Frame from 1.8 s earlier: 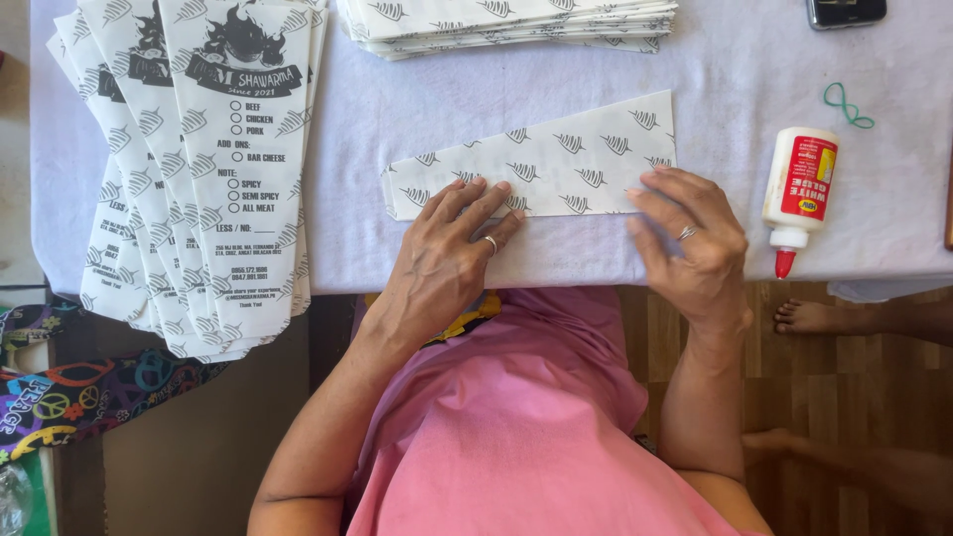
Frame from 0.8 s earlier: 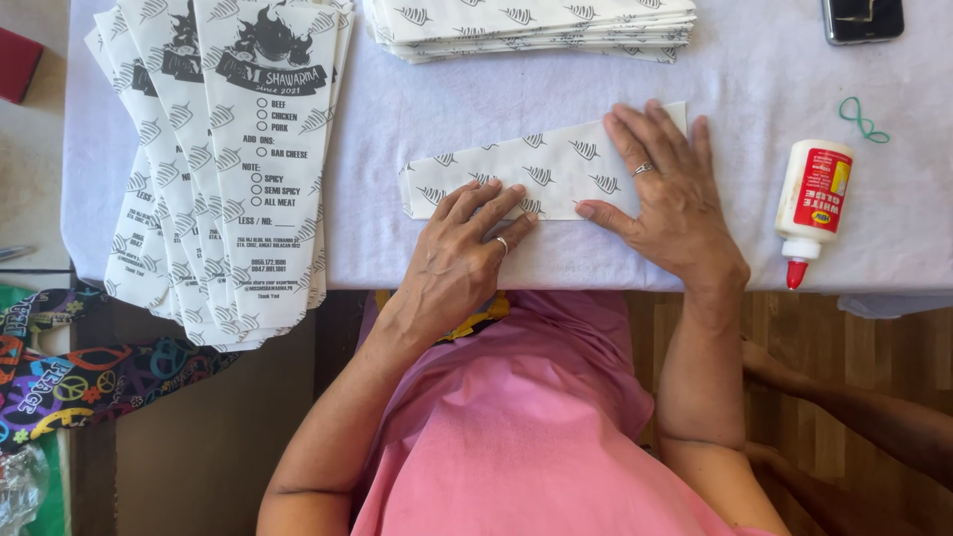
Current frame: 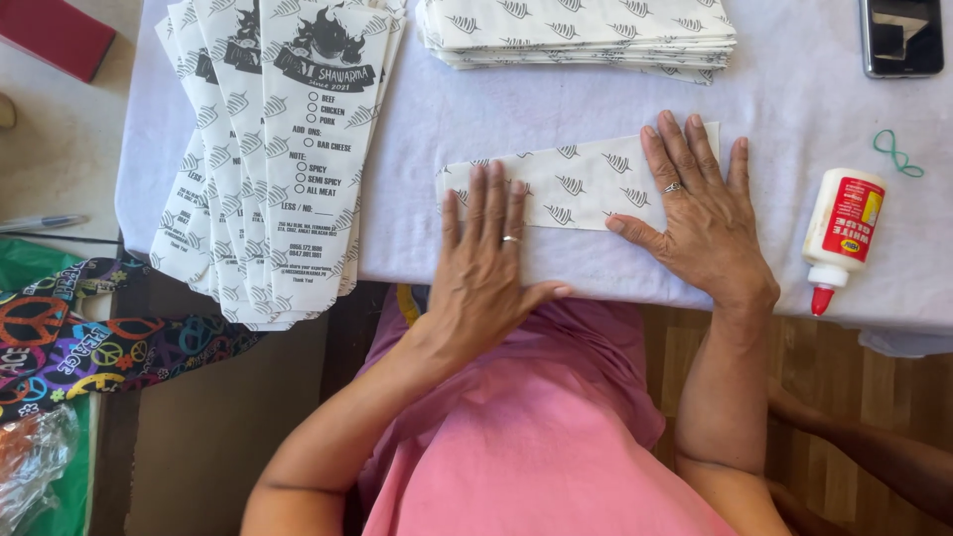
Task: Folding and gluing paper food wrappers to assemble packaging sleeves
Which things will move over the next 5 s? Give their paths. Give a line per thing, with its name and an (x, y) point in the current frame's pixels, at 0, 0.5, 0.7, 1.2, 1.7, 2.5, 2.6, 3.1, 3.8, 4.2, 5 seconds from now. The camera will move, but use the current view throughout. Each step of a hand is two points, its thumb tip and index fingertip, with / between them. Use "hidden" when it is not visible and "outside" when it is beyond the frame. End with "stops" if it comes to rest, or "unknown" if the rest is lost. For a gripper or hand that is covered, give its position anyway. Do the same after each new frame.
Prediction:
white glue bottle with red cap: (843, 228) (843, 228) (843, 228) (843, 228) (843, 228) (843, 228) (843, 228) (851, 228) (865, 231) (857, 230) (553, 203)
printed white paper wrapper: (584, 183) (582, 184) (584, 183) (587, 184) (578, 244) (271, 151) stops
printed white paper wrapper: (578, 19) (578, 19) (578, 19) (578, 19) (578, 19) (600, 173) (601, 172) (604, 172) (606, 173) (609, 176) (594, 150)
left hand: (576, 288)/(520, 181) (556, 281)/(466, 186) (589, 300)/(574, 200) (580, 305)/(571, 207) (501, 272)/(507, 244) (512, 204)/(514, 177) (537, 212)/(544, 184) (528, 186)/(527, 203) (535, 177)/(515, 191) (536, 172)/(514, 181) (528, 149)/(515, 159)
right hand: (613, 221)/(648, 130) (612, 222)/(648, 130) (609, 229)/(654, 129) (725, 224)/(732, 167) (671, 78)/(670, 28) (753, 196)/(774, 166) (813, 210)/(861, 187) (840, 240)/(881, 242) (848, 226)/(920, 235) (842, 228)/(905, 232) (555, 210)/(600, 189)

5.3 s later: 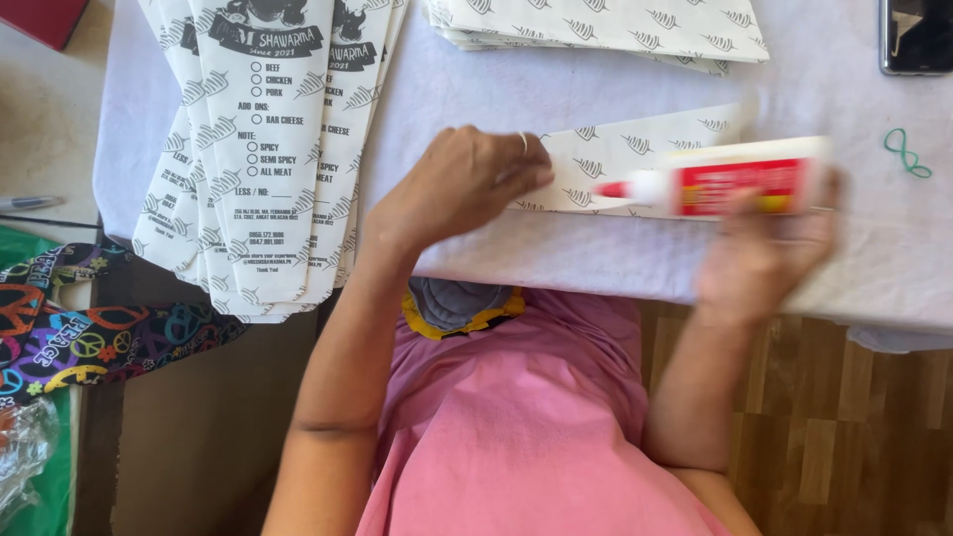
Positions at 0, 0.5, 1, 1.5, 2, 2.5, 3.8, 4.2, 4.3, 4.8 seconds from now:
white glue bottle with red cap: (730, 182) (862, 203) (863, 211) (863, 211) (863, 211) (863, 211) (863, 229) (813, 222) (753, 217) (547, 203)
printed white paper wrapper: (596, 164) (608, 164) (613, 163) (594, 236) (255, 124) (256, 132) stops
printed white paper wrapper: (602, 22) (602, 22) (602, 22) (602, 22) (598, 141) (596, 175) (603, 179) (602, 174) (600, 171) (599, 147)
left hand: (546, 172)/(541, 162) (543, 238)/(564, 204) (545, 241)/(567, 202) (517, 290)/(526, 267) (231, 166)/(174, 141) (532, 225)/(530, 201) (518, 176)/(495, 187) (515, 169)/(491, 182) (513, 164)/(491, 179) (500, 147)/(499, 162)
right hand: (734, 184)/(815, 161) (863, 197)/(925, 161) (655, 264)/(722, 188) (656, 112)/(685, 42) (664, 169)/(614, 146) (823, 230)/(923, 205) (832, 234)/(915, 230) (789, 234)/(860, 231) (730, 231)/(795, 221) (536, 232)/(587, 201)

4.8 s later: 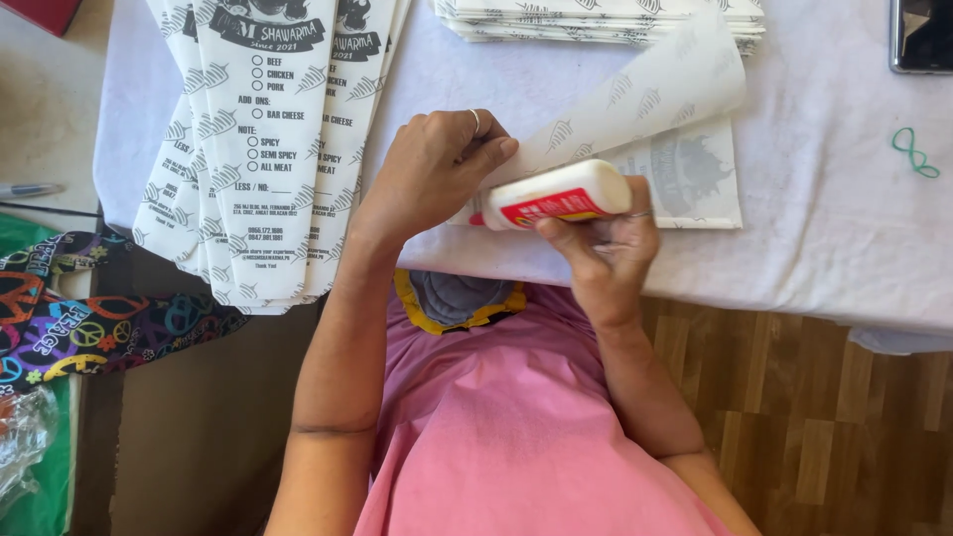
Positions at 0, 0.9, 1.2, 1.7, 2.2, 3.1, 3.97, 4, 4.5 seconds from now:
white glue bottle with red cap: (554, 197) (879, 219) stops
printed white paper wrapper: (608, 141) (605, 163) (600, 162) (599, 162) (598, 161) (590, 161) (598, 165) (598, 164) (569, 220)
left hand: (507, 140)/(506, 155) (512, 195)/(519, 193) (505, 197)/(519, 187) (504, 201)/(524, 188) (535, 232)/(543, 199) (533, 180)/(510, 142) (501, 204)/(492, 133) (502, 212)/(523, 139) (482, 246)/(486, 212)
right hand: (542, 226)/(594, 196) (772, 213)/(775, 217) (678, 213)/(677, 210) (684, 212)/(672, 208) (634, 189)/(640, 181) (600, 204)/(639, 108) (682, 281)/(750, 200) (694, 277)/(764, 202) (655, 52)/outside

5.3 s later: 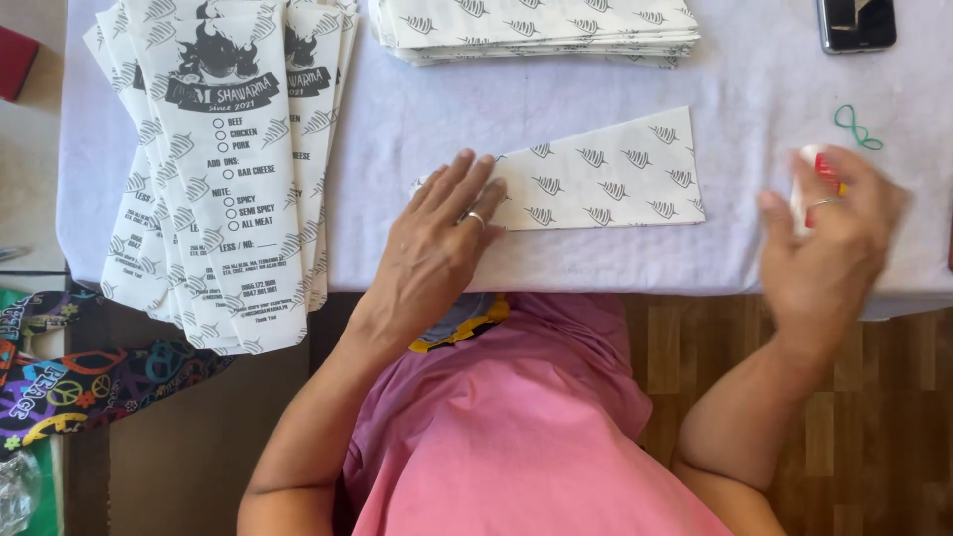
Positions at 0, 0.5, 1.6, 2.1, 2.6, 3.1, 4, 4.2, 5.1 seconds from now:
white glue bottle with red cap: (816, 191) (861, 206) (825, 220) (627, 208) (572, 194) (826, 199) (834, 202) stops
printed white paper wrapper: (572, 179) (581, 180) (589, 177) (574, 165) (563, 143) (565, 181) (570, 179) (569, 181) (562, 183)
left hand: (496, 222)/(494, 185) (502, 219)/(509, 203) (493, 183)/(475, 197) (484, 160)/(467, 181) (484, 169)/(483, 179) (496, 223)/(508, 224) (500, 228)/(511, 228) (500, 229)/(511, 228) (502, 239)/(476, 250)
right hand: (755, 194)/(785, 160) (831, 209)/(866, 200) (808, 223)/(861, 212) (609, 225)/(656, 199) (578, 220)/(599, 204) (841, 196)/(891, 160) (659, 212)/(656, 213) (631, 212)/(629, 210) (585, 222)/(602, 129)

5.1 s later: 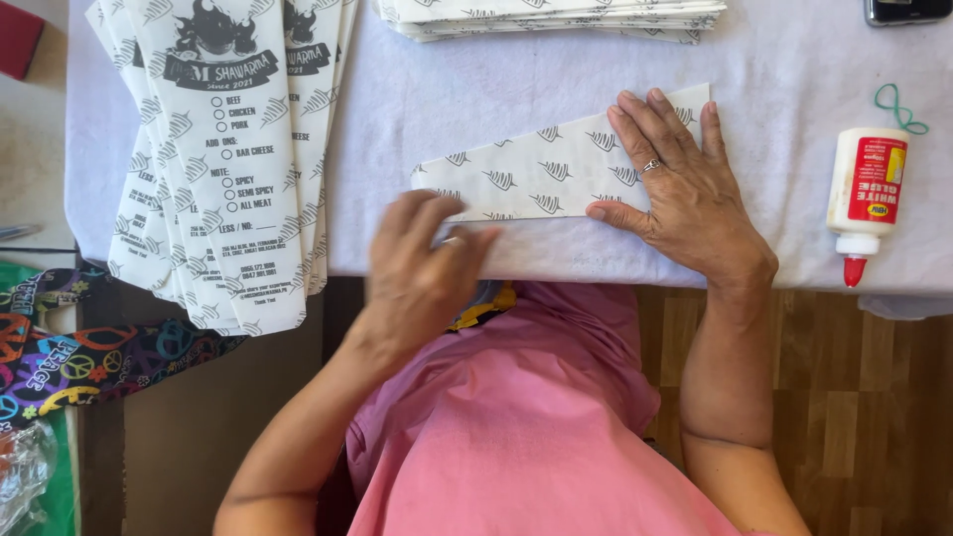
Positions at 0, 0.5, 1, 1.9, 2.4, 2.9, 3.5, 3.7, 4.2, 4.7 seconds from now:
printed white paper wrapper: (569, 167) (570, 171) (582, 169) (570, 206) (572, 214) (572, 217) (569, 219) (573, 221) (567, 221) (565, 224)
left hand: (502, 225)/(475, 236) (483, 207)/(448, 145) (562, 265)/(552, 196) (564, 280)/(574, 250) (597, 277)/(600, 262) (592, 277)/(599, 271) (590, 275)/(597, 271) (588, 278)/(606, 266) (583, 294)/(602, 265) (563, 263)/(560, 207)
right hand: (593, 209)/(614, 109) (597, 211)/(637, 99) (601, 311)/(643, 196) (647, 275)/(655, 260) (658, 273)/(658, 268) (659, 273)/(658, 275) (656, 271)/(659, 274) (630, 294)/(645, 264) (651, 256)/(661, 236) (609, 258)/(665, 165)

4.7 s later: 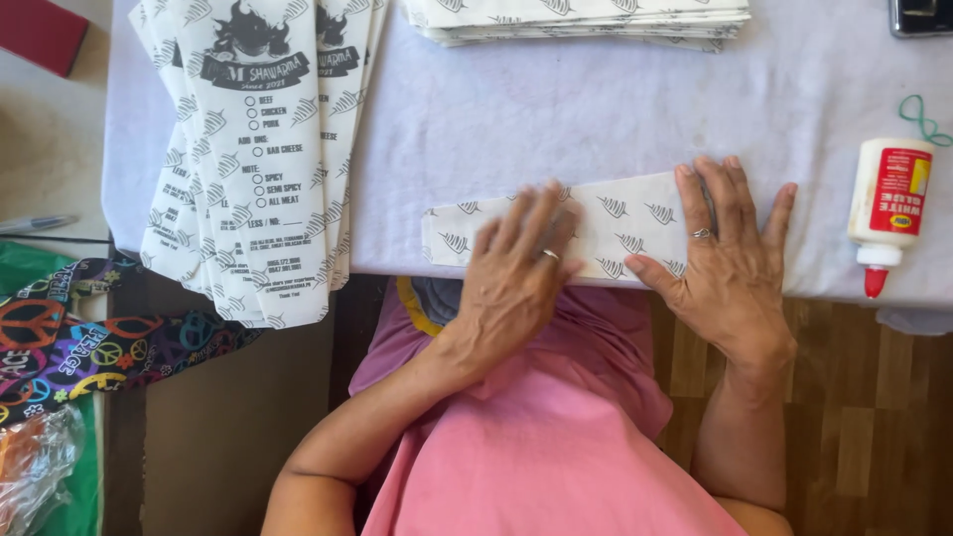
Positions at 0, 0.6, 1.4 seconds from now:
printed white paper wrapper: (584, 228) (581, 238) (555, 254)
left hand: (581, 266)/(580, 211) (533, 318)/(510, 211) (468, 275)/(490, 242)
right hand: (627, 263)/(685, 172) (624, 282)/(694, 170) (704, 133)/(726, 71)

